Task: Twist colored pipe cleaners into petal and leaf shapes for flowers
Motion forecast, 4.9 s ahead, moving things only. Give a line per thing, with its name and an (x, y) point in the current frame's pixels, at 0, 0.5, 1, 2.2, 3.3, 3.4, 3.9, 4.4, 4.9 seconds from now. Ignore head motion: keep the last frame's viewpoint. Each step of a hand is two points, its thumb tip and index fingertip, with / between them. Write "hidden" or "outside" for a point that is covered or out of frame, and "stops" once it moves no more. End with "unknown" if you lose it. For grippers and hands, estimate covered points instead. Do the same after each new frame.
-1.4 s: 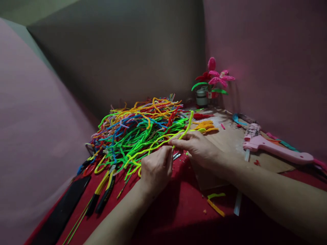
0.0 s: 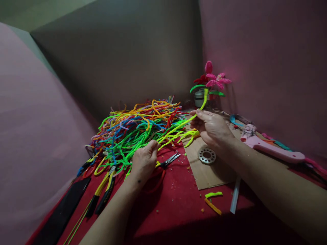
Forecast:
neon yellow pipe cleaner: (182, 125) (174, 129) (157, 136) (163, 182) (215, 184) (210, 183) (216, 180) (218, 176) (224, 174)
scissors with red and yellow handles: (162, 167) (162, 167) (162, 167) (162, 167) (162, 167) (162, 167) (163, 166) (163, 163) (146, 143)
left hand: (159, 147)/(159, 151) (151, 141)/(150, 145) (120, 131)/(121, 132) (128, 159)/(143, 169) (168, 148)/(171, 149) (165, 146)/(168, 146) (157, 172)/(160, 172) (161, 166)/(161, 162) (159, 153)/(157, 143)
right hand: (196, 112)/(196, 113) (208, 103)/(211, 105) (194, 120)/(196, 119) (187, 122)/(192, 122) (170, 150)/(175, 154) (171, 149)/(176, 154) (175, 141)/(177, 146) (178, 134)/(177, 138) (181, 131)/(180, 134)

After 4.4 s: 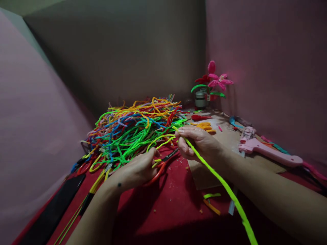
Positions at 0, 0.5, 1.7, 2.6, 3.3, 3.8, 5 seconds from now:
neon yellow pipe cleaner: (219, 178) (225, 175) (200, 182) (207, 184) (205, 183) (204, 181) (154, 136)
scissors with red and yellow handles: (162, 163) (146, 142) (163, 144) (165, 152) (166, 154) (165, 154) (162, 159)
left hand: (159, 165)/(160, 161) (158, 152)/(157, 141) (156, 151)/(160, 139) (160, 158)/(163, 156) (165, 159)/(167, 157) (161, 158)/(162, 156) (118, 131)/(125, 129)
right hand: (179, 134)/(178, 138) (182, 130)/(181, 133) (177, 139)/(181, 148) (177, 142)/(182, 148) (178, 144)/(180, 148) (176, 138)/(175, 139) (192, 120)/(197, 120)

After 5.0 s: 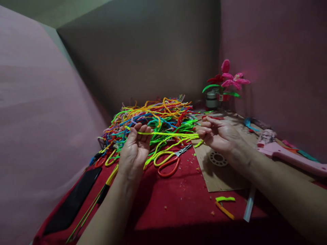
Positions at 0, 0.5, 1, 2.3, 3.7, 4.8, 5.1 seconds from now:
neon yellow pipe cleaner: (166, 134) (168, 143) (176, 170) (177, 146) (169, 128) (170, 123) (174, 122)
left hand: (133, 129)/(139, 126) (125, 128)/(126, 127) (169, 127)/(173, 130) (164, 123)/(165, 125) (157, 117)/(164, 117) (182, 133)/(184, 135) (185, 137)/(186, 139)
right hand: (204, 120)/(210, 120) (198, 124)/(203, 125) (191, 130)/(188, 127) (181, 148)/(186, 155) (180, 145)/(186, 153) (183, 149)/(183, 146) (183, 144)/(183, 145)

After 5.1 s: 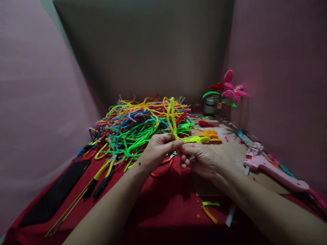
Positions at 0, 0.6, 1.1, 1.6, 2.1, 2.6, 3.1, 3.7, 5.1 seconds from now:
neon yellow pipe cleaner: (173, 126) (171, 126) (170, 124) (170, 130) (175, 133) (172, 130) (183, 131) (193, 125) (184, 145)
left hand: (182, 142)/(183, 144) (183, 142)/(177, 148) (184, 141)/(180, 148) (178, 136)/(174, 142) (184, 140)/(179, 145) (181, 138)/(175, 145) (183, 139)/(181, 142) (190, 149)/(181, 152) (179, 147)/(182, 147)
right hand: (179, 149)/(179, 149) (179, 153)/(177, 151) (179, 151)/(180, 155) (177, 154)/(180, 159) (179, 155)/(180, 152) (178, 160)/(185, 160) (181, 146)/(182, 148) (186, 140)/(186, 139) (184, 150)/(187, 154)

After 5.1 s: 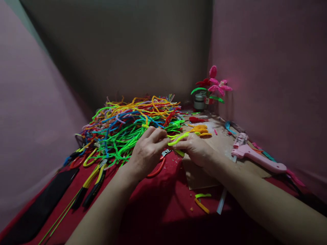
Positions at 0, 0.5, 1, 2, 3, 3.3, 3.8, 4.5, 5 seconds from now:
neon yellow pipe cleaner: (174, 142) (163, 141) (165, 144) (172, 135) (167, 137) (166, 139) (168, 144) (173, 149) (175, 156)
left hand: (168, 145)/(172, 145) (168, 151)/(165, 156) (166, 141)/(163, 142) (166, 142)/(166, 147) (169, 143)/(167, 148) (169, 144)/(166, 150) (169, 146)/(166, 153) (170, 144)/(169, 148) (171, 144)/(168, 148)
right hand: (174, 148)/(177, 151) (174, 151)/(172, 157) (172, 144)/(171, 150) (169, 147)/(173, 154) (170, 146)/(168, 149) (171, 146)/(168, 149) (174, 143)/(166, 138) (170, 148)/(171, 153) (170, 147)/(172, 152)

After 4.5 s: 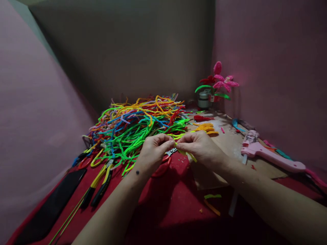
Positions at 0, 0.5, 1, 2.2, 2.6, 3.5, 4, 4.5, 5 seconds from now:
neon yellow pipe cleaner: (180, 147) (182, 154) (177, 145) (180, 151) (181, 155) (181, 142) (189, 141) (185, 137) (183, 138)
left hand: (176, 142)/(176, 146) (178, 142)/(175, 146) (172, 138)/(172, 141) (176, 139)/(173, 146) (179, 141)/(173, 148) (185, 146)/(181, 152) (186, 150)/(188, 143) (186, 149)/(190, 150) (178, 145)/(180, 144)
right hand: (177, 146)/(178, 151) (176, 145)/(179, 151) (173, 149)/(176, 157) (175, 151)/(176, 157) (176, 153)/(177, 157) (179, 138)/(181, 142) (184, 132)/(185, 131) (184, 137)/(188, 139) (184, 139)/(189, 145)

